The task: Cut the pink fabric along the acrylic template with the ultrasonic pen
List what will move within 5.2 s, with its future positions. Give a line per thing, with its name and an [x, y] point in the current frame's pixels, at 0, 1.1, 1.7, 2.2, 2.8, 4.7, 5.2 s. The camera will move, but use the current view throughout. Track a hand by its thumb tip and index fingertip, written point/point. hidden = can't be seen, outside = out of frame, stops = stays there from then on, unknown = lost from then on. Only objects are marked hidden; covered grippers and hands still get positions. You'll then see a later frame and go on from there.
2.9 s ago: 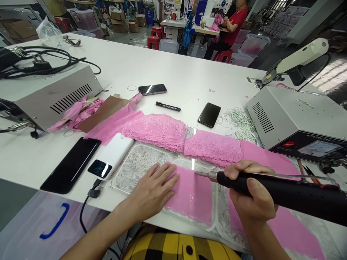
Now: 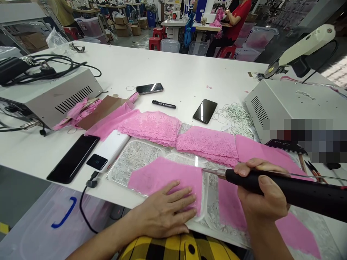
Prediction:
black ultrasonic pen with metal tip: [282, 189] [282, 189] [289, 202] [287, 203] [292, 225] hidden hidden
left hand: [189, 232]/[194, 212] [190, 232]/[194, 212] [190, 234]/[195, 214] [192, 234]/[194, 214] [190, 232]/[194, 214] [142, 185]/[148, 180] [139, 179]/[140, 173]
right hand: [259, 178]/[259, 171] [257, 177]/[258, 172] [275, 197]/[268, 185] [268, 197]/[263, 186] [290, 225]/[277, 208] unknown

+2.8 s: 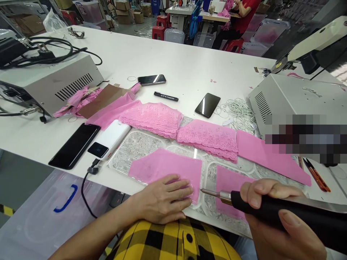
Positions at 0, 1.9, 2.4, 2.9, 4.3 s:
black ultrasonic pen with metal tip: [285, 214] hidden hidden hidden outside
left hand: [188, 217]/[191, 202] [142, 173]/[149, 168] [140, 168]/[140, 162] [140, 163]/[143, 163] [215, 201]/[221, 200]

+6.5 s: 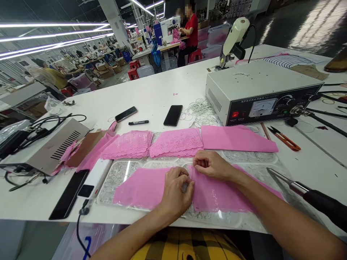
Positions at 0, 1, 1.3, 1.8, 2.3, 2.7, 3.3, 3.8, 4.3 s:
left hand: [189, 182]/[191, 187] [175, 187]/[179, 187] [176, 190]/[176, 192] [174, 188]/[174, 192] stops
right hand: [196, 167]/[196, 169] [193, 163]/[191, 163] [189, 186]/[187, 190] [175, 197]/[177, 202] [176, 197]/[179, 206] [176, 196]/[179, 204] [176, 196]/[179, 205] [178, 197]/[179, 206] [179, 196]/[179, 202]

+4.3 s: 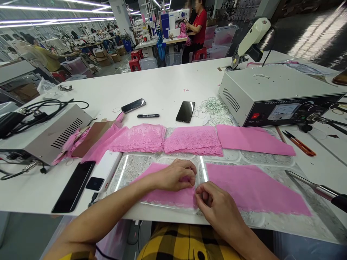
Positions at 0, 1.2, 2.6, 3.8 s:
left hand: [192, 187]/[191, 187] [192, 187]/[196, 188] [192, 180]/[192, 185] [196, 181]/[199, 183]
right hand: [199, 193]/[200, 199] [197, 192]/[196, 199] [199, 193]/[201, 202] [231, 191]/[226, 190]

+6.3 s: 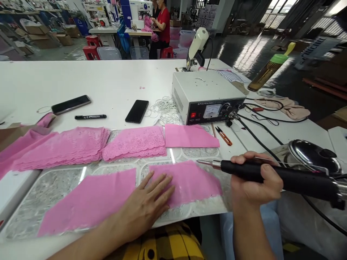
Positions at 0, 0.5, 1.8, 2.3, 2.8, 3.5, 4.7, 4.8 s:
black ultrasonic pen with metal tip: [274, 177] [310, 208] [315, 211] [309, 209] [282, 188] [249, 163] [279, 167] [287, 175]
left hand: [168, 202]/[176, 187] [192, 192]/[199, 175] [189, 191]/[195, 175] [190, 192]/[195, 175] [195, 194]/[196, 174] [195, 196]/[196, 175] [193, 192]/[196, 174] [193, 192]/[195, 174]
right hand: [262, 168]/[260, 161] [316, 210]/[314, 199] [317, 210]/[311, 202] [309, 208]/[305, 199] unknown

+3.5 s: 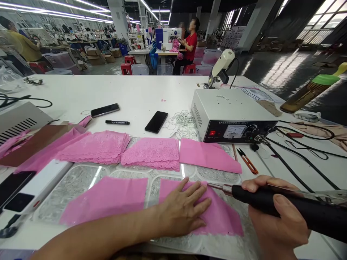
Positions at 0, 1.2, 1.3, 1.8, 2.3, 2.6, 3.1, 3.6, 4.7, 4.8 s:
black ultrasonic pen with metal tip: [285, 207] [332, 227] outside outside [332, 244] [312, 227] [305, 225] [283, 217] [242, 200] [239, 198]
left hand: [208, 226]/[211, 200] [206, 220]/[210, 199] [206, 220]/[210, 199] [206, 220]/[210, 199] [207, 222]/[211, 200] [207, 223]/[210, 200] [207, 224]/[211, 201] [189, 222]/[192, 197] [167, 221]/[171, 196] [166, 221]/[170, 195]
right hand: [273, 196]/[270, 186] [305, 212]/[300, 200] [330, 230]/[322, 215] [338, 243]/[327, 227] [323, 235]/[318, 224] [301, 218]/[297, 208] [289, 213]/[290, 207] [279, 209]/[276, 199] unknown

